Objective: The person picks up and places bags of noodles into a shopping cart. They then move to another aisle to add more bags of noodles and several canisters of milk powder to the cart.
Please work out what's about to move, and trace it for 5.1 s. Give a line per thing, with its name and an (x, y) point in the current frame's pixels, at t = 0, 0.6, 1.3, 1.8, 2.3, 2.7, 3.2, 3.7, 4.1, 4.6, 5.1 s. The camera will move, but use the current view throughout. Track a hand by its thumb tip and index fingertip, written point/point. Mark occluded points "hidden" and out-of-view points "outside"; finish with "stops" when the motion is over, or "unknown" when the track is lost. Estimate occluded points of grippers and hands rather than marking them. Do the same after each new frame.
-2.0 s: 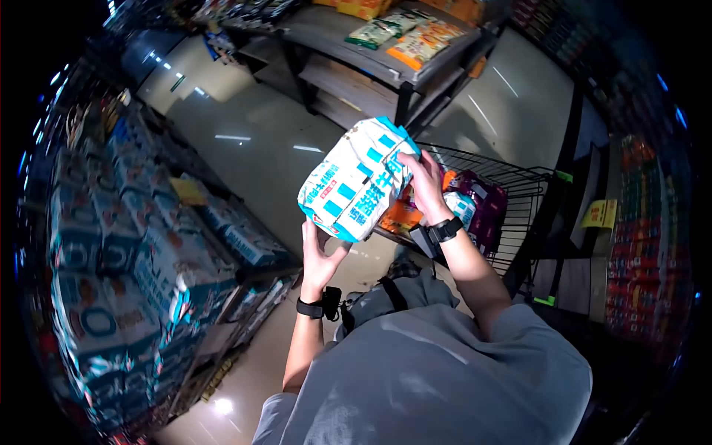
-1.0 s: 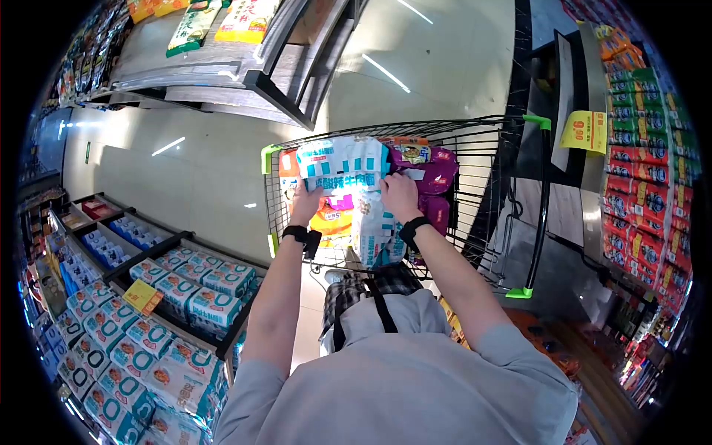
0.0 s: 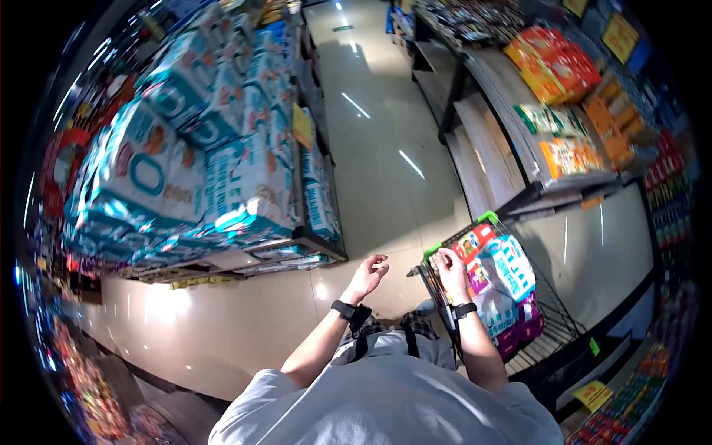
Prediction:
teal and white noodle multipack: (142, 167) (142, 167) (153, 163) (180, 150) (318, 205) (421, 272) (478, 271) (475, 288) stops
left hand: (387, 264)/(384, 255) (225, 246)/(216, 234) (135, 182)/(97, 189) (178, 213)/(130, 214) (273, 294)/(210, 218) (365, 297)/(364, 241) (461, 286)/(455, 251) (463, 304)/(452, 285) (464, 302)/(452, 296) (457, 301)/(446, 289) (450, 309)/(457, 288)
right hand: (438, 255)/(440, 248) (243, 191)/(243, 181) (162, 122)/(167, 142) (201, 80)/(174, 113) (389, 176)/(363, 168) (487, 274)/(465, 261) (516, 266)/(502, 263) (508, 270)/(499, 282) (497, 262)/(498, 270) (487, 258)/(485, 266) (485, 275)/(492, 261)

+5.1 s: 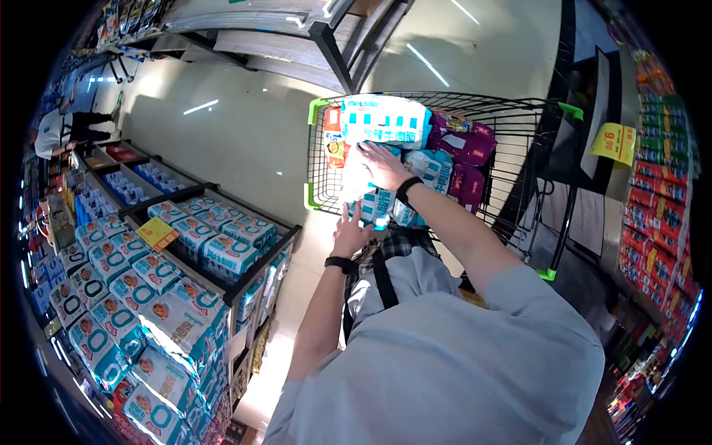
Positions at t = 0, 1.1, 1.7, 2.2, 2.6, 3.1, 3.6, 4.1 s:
teal and white noodle multipack: (369, 186) (106, 121) stops
black wire shopping cart with green corners: (438, 169) (449, 174) (447, 168) (398, 161) (317, 153) (216, 163) (178, 136) (158, 126)
left hand: (371, 226)/(358, 200) (409, 255)/(408, 229) (419, 247)/(409, 219) (362, 234)/(351, 210) (313, 240)/(298, 227) (270, 259)/(253, 244) (199, 217)/(185, 215) (170, 194)/(160, 193)
right hand: (366, 166)/(358, 146) (543, 247)/(551, 243) (538, 243)/(549, 237) (486, 258)/(513, 230) (415, 248)/(425, 221) (316, 164)/(294, 124) (234, 143)/(208, 116) (192, 132)/(175, 109)

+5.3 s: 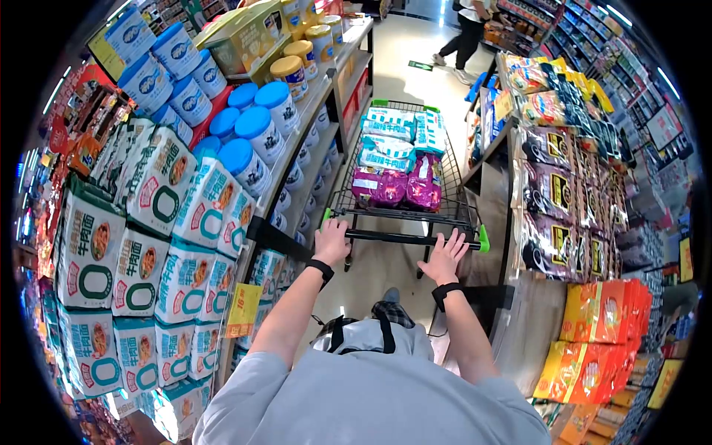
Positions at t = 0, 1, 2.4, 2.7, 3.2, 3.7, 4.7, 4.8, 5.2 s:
black wire shopping cart with green corners: (403, 178) (407, 131) (416, 113) stops
milk powder canister with blue lid: (244, 166) (244, 166) (244, 166) (244, 166) (244, 166) (239, 160) (309, 116) (328, 103) (406, 71)
left hand: (348, 243)/(346, 226) (362, 166)/(360, 147) (364, 124)/(353, 120) (294, 125)/(283, 121) (267, 170)/(258, 174) (268, 173)/(241, 185) (326, 132)/(291, 126) (340, 122)/(307, 110) (400, 91)/(386, 70)
right hand: (420, 260)/(442, 231) (428, 174)/(441, 160) (393, 128)/(392, 104) (338, 130)/(332, 110) (241, 155)/(215, 130) (250, 164)/(222, 138) (312, 114)/(302, 83) (331, 104)/(324, 72) (409, 74)/(411, 46)

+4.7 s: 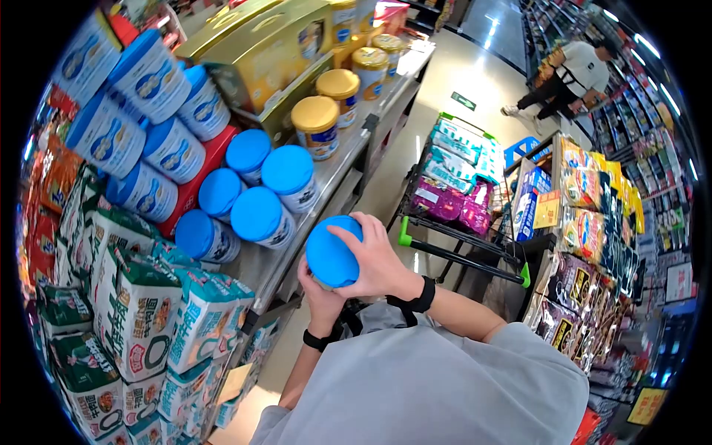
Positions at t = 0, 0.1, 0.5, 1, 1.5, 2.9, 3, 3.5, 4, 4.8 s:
milk powder canister with blue lid: (335, 254) (363, 241) (474, 199) (458, 192) (442, 206) stops
milk powder canister with blue lid: (264, 219) (264, 219) (264, 219) (264, 219) (264, 219) (259, 224) (261, 233) (318, 208) (477, 182) (472, 211)
left hand: (352, 274)/(307, 252) (373, 266)/(333, 239) (460, 228)/(455, 192) (452, 216)/(448, 191) (441, 226)/(442, 205) (283, 238)/(245, 235) (285, 242)/(243, 240) (345, 229)/(294, 209) (476, 211)/(464, 176) (483, 227)/(479, 219)
right hand: (341, 281)/(335, 225) (371, 272)/(373, 216) (484, 223)/(505, 181) (469, 211)/(472, 176) (450, 217)/(446, 194) (262, 246)/(239, 197) (267, 252)/(237, 211) (342, 234)/(326, 172) (491, 202)/(507, 163) (473, 227)/(476, 197)

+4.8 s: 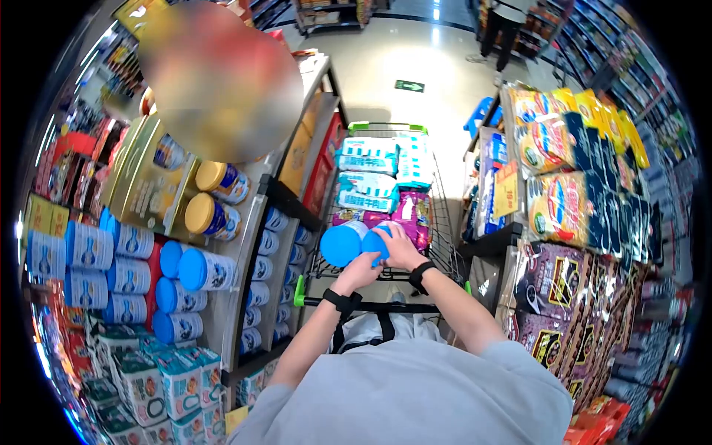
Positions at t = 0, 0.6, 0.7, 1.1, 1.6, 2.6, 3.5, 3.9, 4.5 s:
milk powder canister with blue lid: (207, 270) (207, 270) (207, 270) (202, 269) (216, 267) (408, 216) (428, 246) stops
left hand: (381, 265)/(381, 254) (269, 271)/(266, 260) (243, 278)/(239, 270) (205, 292)/(189, 290) (223, 296)/(202, 286) (378, 248)/(382, 224) (371, 290)/(374, 274) (327, 294)/(322, 295) (327, 292)/(315, 287)
right hand: (382, 261)/(376, 227) (274, 253)/(270, 228) (246, 264)/(239, 239) (188, 294)/(173, 250) (202, 296)/(181, 261) (395, 246)/(415, 207) (427, 262)/(436, 243) (405, 298)/(414, 304) (401, 290)/(407, 299)

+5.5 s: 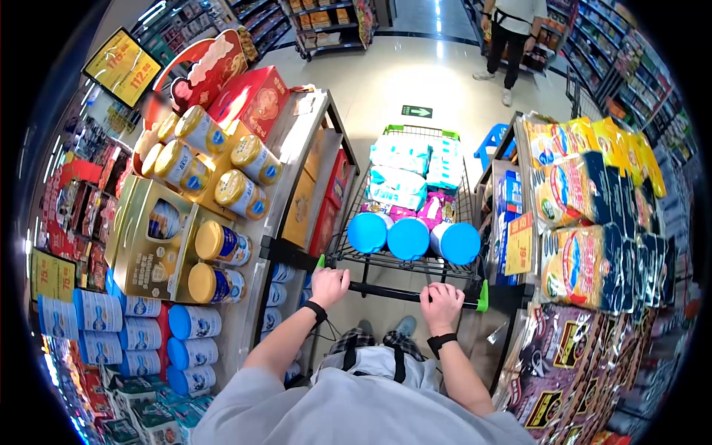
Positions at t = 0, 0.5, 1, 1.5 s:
black wire shopping cart with green corners: (411, 211) (414, 177) (413, 140) (410, 119)
left hand: (347, 269)/(341, 278) (355, 216)/(349, 226) (364, 163)/(358, 173) (368, 130)/(362, 139)
right hand: (426, 286)/(430, 291) (432, 228)/(436, 235) (433, 168)/(439, 177) (430, 131)/(434, 136)

